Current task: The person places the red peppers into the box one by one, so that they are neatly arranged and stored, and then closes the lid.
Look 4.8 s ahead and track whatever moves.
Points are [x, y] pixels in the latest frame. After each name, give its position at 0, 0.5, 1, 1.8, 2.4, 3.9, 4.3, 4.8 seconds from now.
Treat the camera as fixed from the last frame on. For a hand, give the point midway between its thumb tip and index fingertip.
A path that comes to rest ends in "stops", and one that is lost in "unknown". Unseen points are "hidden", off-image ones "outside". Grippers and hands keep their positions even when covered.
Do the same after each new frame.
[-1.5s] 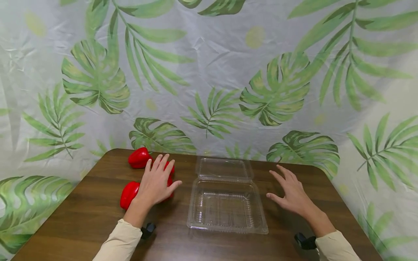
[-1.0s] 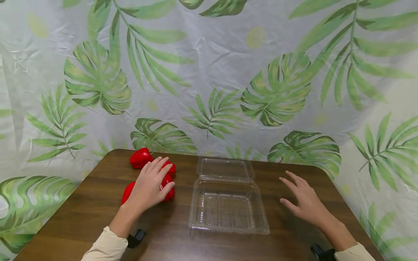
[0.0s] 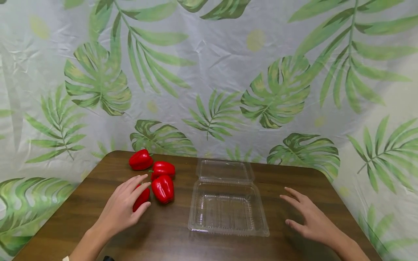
left hand: [154, 191] [144, 195] [150, 200] [146, 203] [145, 194] [142, 194] [137, 190] [135, 187]
right hand: [282, 207] [274, 211] [270, 211] [261, 212] stops

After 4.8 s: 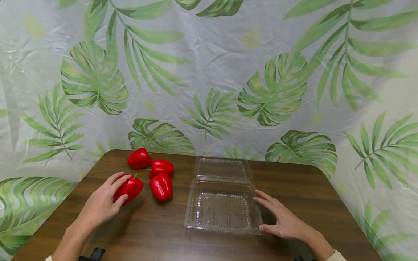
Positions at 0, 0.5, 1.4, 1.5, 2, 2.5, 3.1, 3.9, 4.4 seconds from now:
red bell pepper: [129, 189] [135, 188] [161, 186] [162, 186] [171, 185] [180, 183] [194, 187] [209, 191] [219, 196]
left hand: [133, 185] [141, 185] [167, 185] [168, 184] [177, 183] [187, 181] [201, 187] [216, 191] [226, 195]

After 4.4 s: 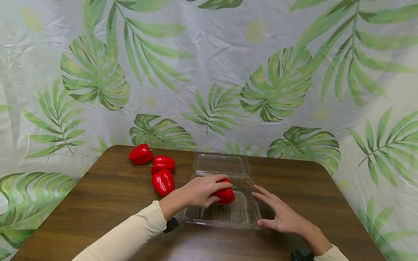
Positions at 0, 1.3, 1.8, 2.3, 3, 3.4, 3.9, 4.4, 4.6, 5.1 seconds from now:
red bell pepper: [221, 192] [230, 195] [234, 194] stops
left hand: [228, 191] [237, 193] [241, 192] [242, 192] [243, 191] [242, 190] [240, 190] [233, 179] [220, 171] [173, 167]

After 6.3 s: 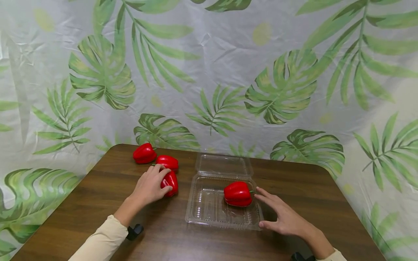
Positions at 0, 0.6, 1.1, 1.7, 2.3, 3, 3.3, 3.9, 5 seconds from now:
red bell pepper: [168, 183] [167, 187] [165, 189] [164, 189] [164, 190] [162, 190] [164, 189] [167, 189] [187, 191]
left hand: [174, 178] [174, 182] [172, 184] [171, 186] [169, 186] [168, 186] [169, 185] [172, 186] [192, 191]

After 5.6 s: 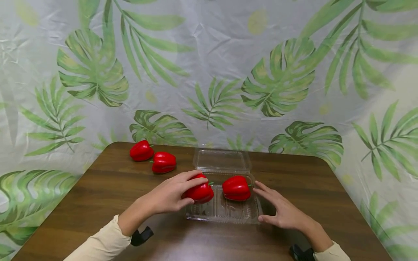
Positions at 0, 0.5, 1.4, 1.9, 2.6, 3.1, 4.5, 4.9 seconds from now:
red bell pepper: [198, 190] [205, 194] [218, 201] [227, 205] [234, 206] stops
left hand: [204, 190] [210, 194] [223, 199] [232, 202] [239, 203] [243, 204] [242, 201] [225, 186]

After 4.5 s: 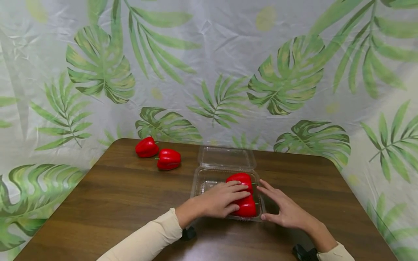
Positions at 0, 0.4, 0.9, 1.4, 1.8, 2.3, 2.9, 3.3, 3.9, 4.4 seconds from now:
left hand: [247, 199] [229, 184] [191, 150] [175, 148] [175, 151] [175, 152] [176, 155] [178, 158] [178, 161] [178, 162]

